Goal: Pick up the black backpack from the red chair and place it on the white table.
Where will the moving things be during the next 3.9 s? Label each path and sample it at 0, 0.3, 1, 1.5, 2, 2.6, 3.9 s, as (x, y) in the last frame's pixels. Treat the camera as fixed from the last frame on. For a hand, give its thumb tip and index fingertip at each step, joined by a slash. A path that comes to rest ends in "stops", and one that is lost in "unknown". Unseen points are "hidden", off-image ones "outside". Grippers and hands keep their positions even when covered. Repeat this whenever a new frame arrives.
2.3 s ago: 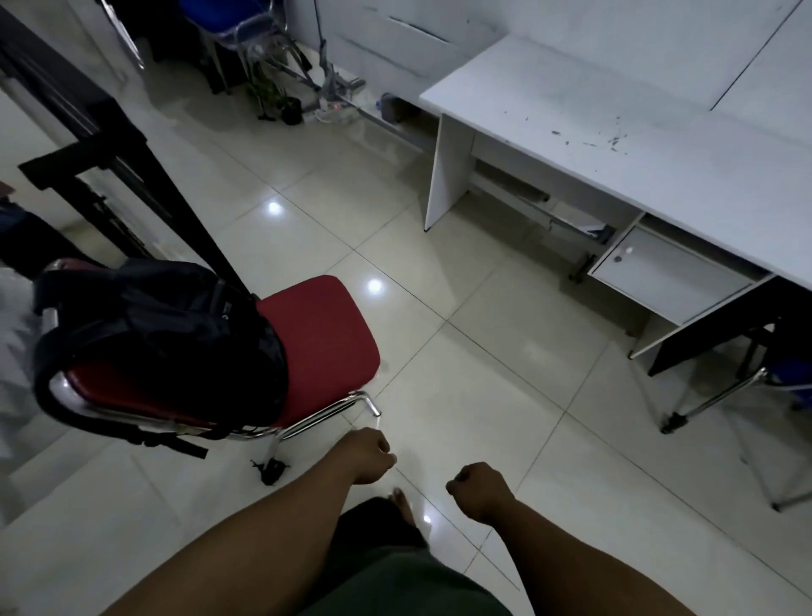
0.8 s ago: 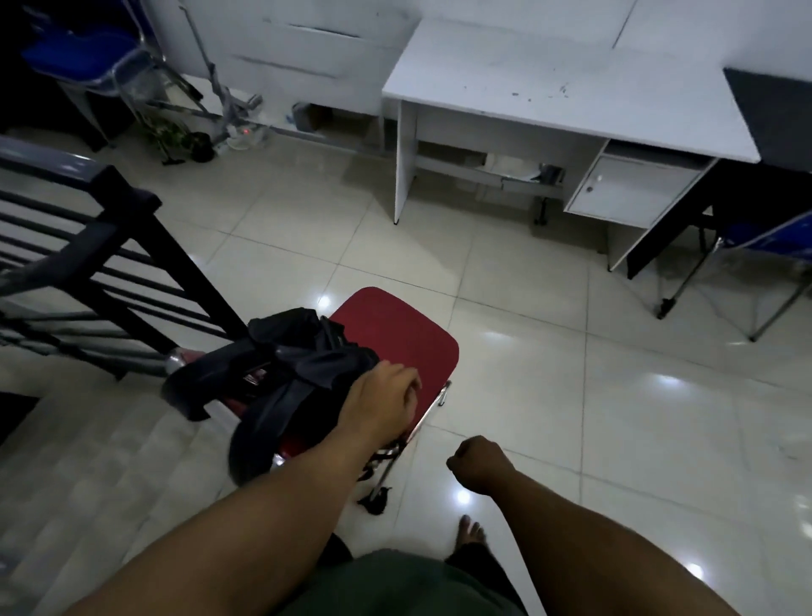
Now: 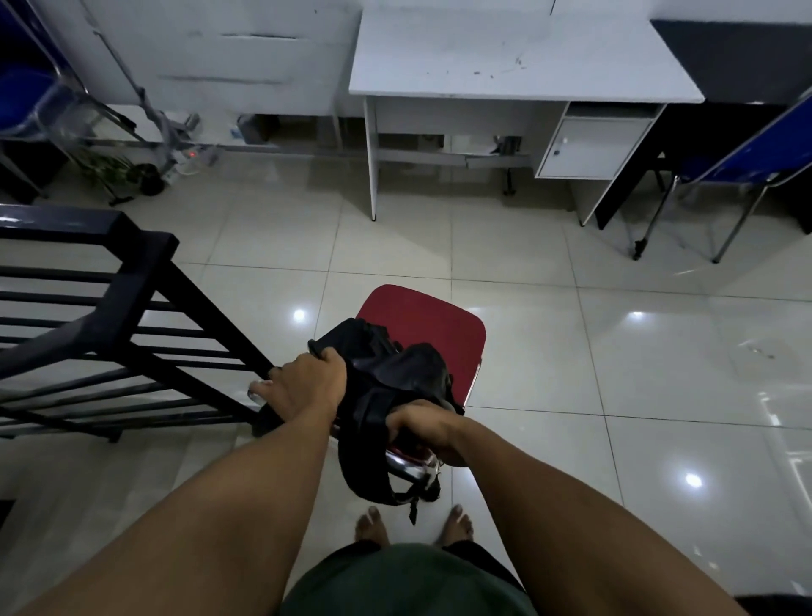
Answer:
black backpack: (378, 381) (375, 382) (396, 370) (408, 370) (425, 383) (502, 349) (598, 225)
left hand: (318, 352)/(308, 380) (330, 346)/(315, 367) (361, 320)/(363, 312) (371, 324)/(382, 280) (407, 325)/(423, 310) (513, 275)/(509, 270) (585, 154)/(600, 143)
right hand: (391, 441)/(399, 436) (385, 409)/(383, 419) (421, 377)/(433, 384) (436, 368)/(447, 378) (470, 353)/(467, 375) (521, 311)/(533, 300) (670, 158)/(653, 148)

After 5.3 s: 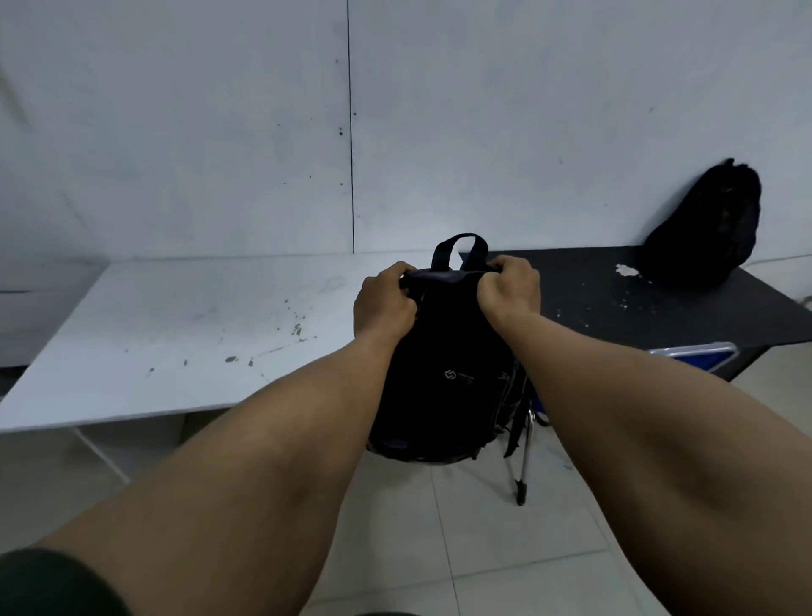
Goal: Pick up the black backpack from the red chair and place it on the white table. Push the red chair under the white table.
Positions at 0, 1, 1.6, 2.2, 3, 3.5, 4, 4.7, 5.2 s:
black backpack: (444, 368) (450, 257) (445, 251) (434, 242) (423, 245) (420, 250) (421, 244) (418, 224) (418, 224)
left hand: (395, 299)/(418, 275) (423, 180)/(434, 159) (417, 165)/(428, 150) (409, 153)/(419, 140) (400, 152)/(399, 140) (394, 155)/(389, 149) (409, 170)/(396, 159) (416, 319)/(401, 321) (394, 368)/(386, 369)
right hand: (500, 287)/(478, 274) (497, 162)/(480, 157) (480, 151)/(463, 149) (465, 142)/(450, 143) (447, 142)/(435, 145) (440, 151)/(437, 148) (431, 152)/(429, 153) (429, 300)/(431, 304) (454, 360)/(457, 367)

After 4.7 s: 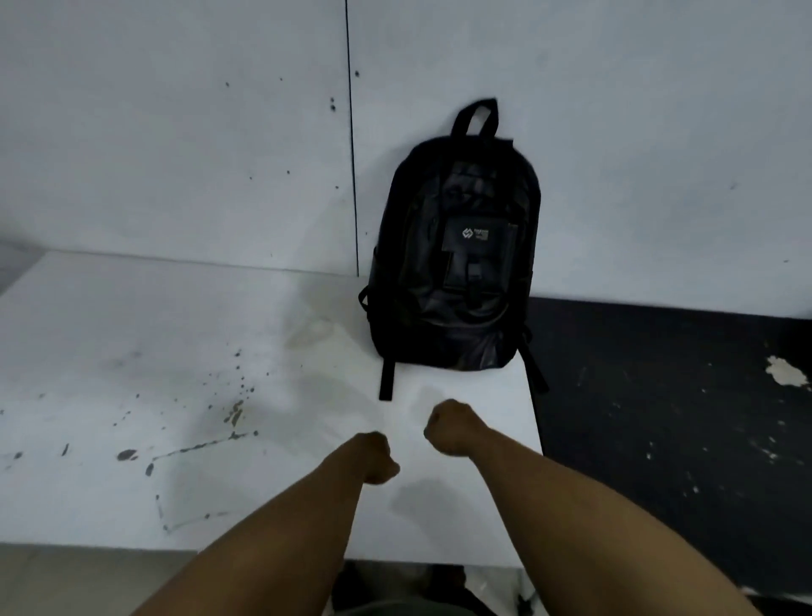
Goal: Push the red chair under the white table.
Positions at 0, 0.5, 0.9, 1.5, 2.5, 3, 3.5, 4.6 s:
left hand: (398, 464)/(380, 446) (338, 560)/(332, 539) outside outside outside outside unknown
right hand: (429, 428)/(435, 425) (445, 553)/(451, 553) outside outside outside outside unknown

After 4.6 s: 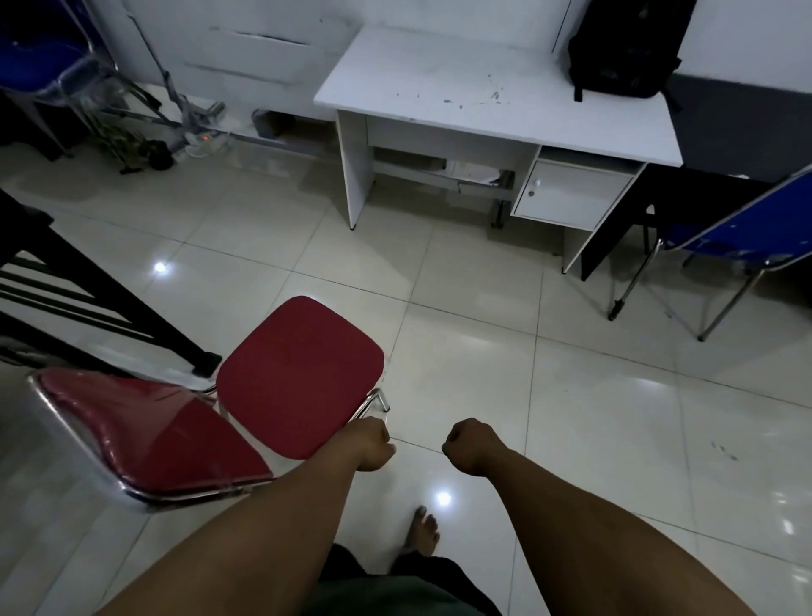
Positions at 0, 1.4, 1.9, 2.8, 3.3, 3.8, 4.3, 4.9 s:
red chair with chrome frame: (285, 387) (308, 384) (304, 384) (308, 385) (311, 388) (325, 381) (332, 373) (341, 356)
left hand: (393, 438)/(384, 435) (120, 431)/(114, 432) (65, 435)/(95, 416) (73, 416)/(113, 401) (76, 428)/(117, 410) (122, 430)/(161, 412) (151, 420)/(186, 403) (183, 384)/(213, 370)
right hand: (449, 443)/(452, 447) (197, 460)/(207, 466) (114, 434)/(134, 457) (77, 444)/(111, 437) (113, 462)/(136, 452) (170, 458)/(192, 443) (192, 447)/(215, 431) (226, 407)/(244, 401)

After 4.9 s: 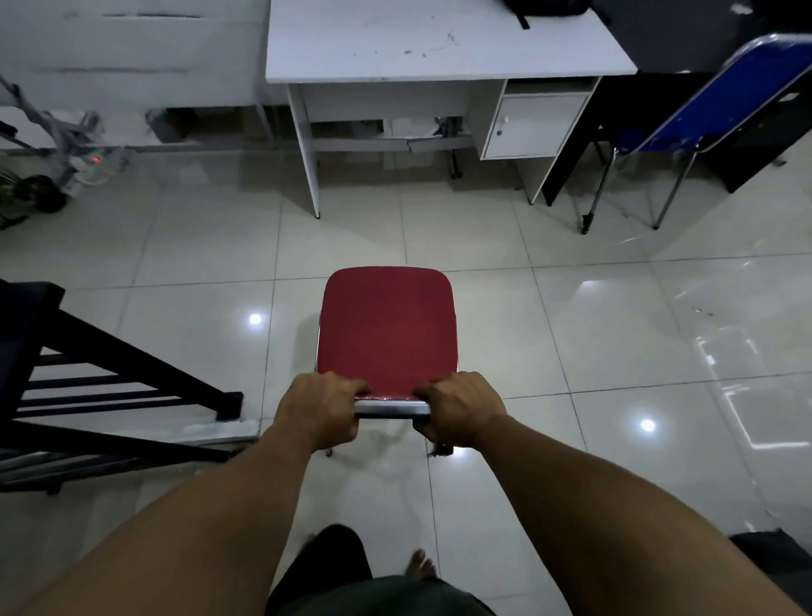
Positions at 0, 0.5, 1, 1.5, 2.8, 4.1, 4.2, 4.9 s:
red chair with chrome frame: (388, 343) (392, 317) (389, 268) (387, 233) (409, 158) (386, 89) (384, 83) (384, 69)
left hand: (357, 410)/(371, 385) (372, 379)/(383, 357) (368, 323)/(374, 307) (382, 289)/(386, 277) (402, 197)/(404, 189) (385, 116)/(391, 109) (386, 111)/(391, 106) (389, 90)/(394, 84)
right hand: (416, 414)/(421, 403) (427, 381)/(432, 370) (419, 323)/(426, 316) (427, 288)/(429, 278) (439, 194)/(440, 195) (415, 119)/(422, 120) (415, 114)/(424, 115) (417, 91)/(424, 92)

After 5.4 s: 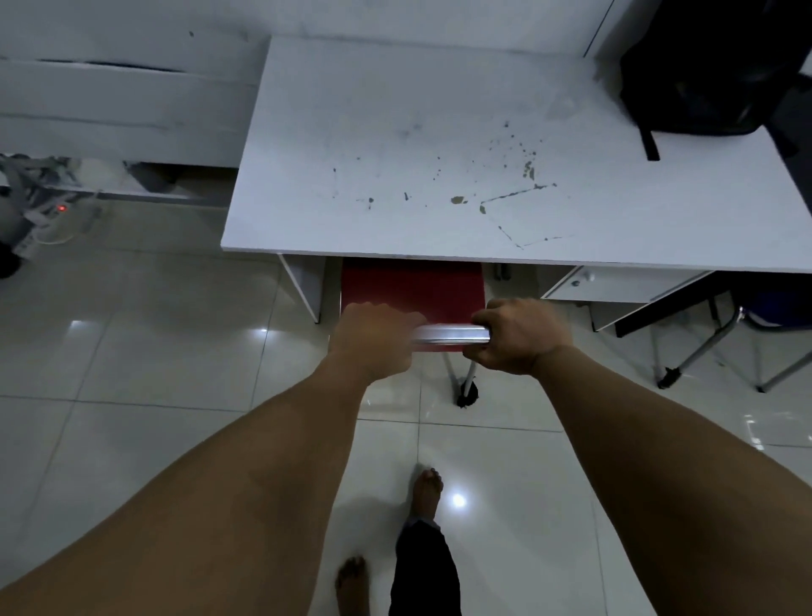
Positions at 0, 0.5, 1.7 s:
red chair with chrome frame: (416, 298) (432, 273) (431, 272)
left hand: (415, 341)/(422, 316) (399, 287)/(410, 263) (399, 281)/(415, 259)
right hand: (460, 343)/(472, 328) (446, 288)/(458, 276) (466, 283)/(464, 275)

